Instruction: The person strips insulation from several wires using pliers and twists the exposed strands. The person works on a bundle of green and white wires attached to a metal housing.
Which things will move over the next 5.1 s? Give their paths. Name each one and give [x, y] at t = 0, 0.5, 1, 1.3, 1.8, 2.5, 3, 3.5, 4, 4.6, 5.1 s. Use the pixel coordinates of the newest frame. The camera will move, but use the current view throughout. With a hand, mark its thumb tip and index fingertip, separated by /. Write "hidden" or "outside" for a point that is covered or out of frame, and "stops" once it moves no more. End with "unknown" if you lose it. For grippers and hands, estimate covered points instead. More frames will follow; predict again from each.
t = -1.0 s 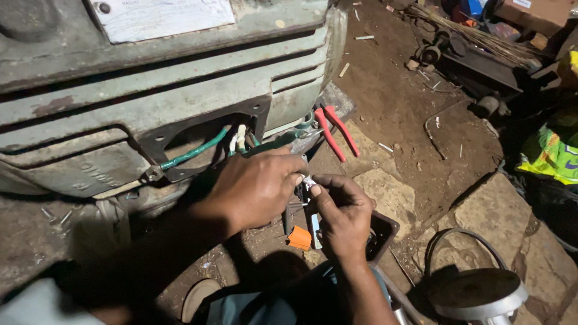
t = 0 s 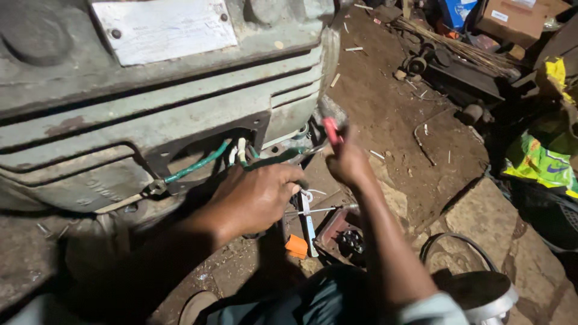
red-handled pliers: [331, 128] [315, 236] [325, 186] [328, 182] [334, 180] [330, 185] [318, 184] [346, 216] [337, 206] [332, 195] [323, 197]
white wire with metal terminal: [298, 188] [297, 186] [288, 185] [287, 186] [283, 186] [276, 189] [260, 176] [264, 174] [266, 173] stops
left hand: [291, 186]/[302, 181] [287, 186]/[292, 179] [292, 187]/[293, 180] [287, 190]/[290, 184] [284, 191]/[286, 183] [273, 193]/[290, 170] [283, 209]/[283, 208] [282, 204]/[285, 206] [284, 210]/[288, 207] [285, 210]/[291, 209] [288, 207]/[291, 208]
right hand: [327, 154]/[342, 125] [303, 297]/[299, 251] [313, 198]/[303, 198] [310, 200]/[304, 198] [304, 204]/[301, 201] [294, 207]/[294, 201] [287, 214]/[285, 208] [389, 244]/[351, 236] [392, 228]/[355, 224] [389, 212]/[364, 203] [370, 215]/[328, 190]

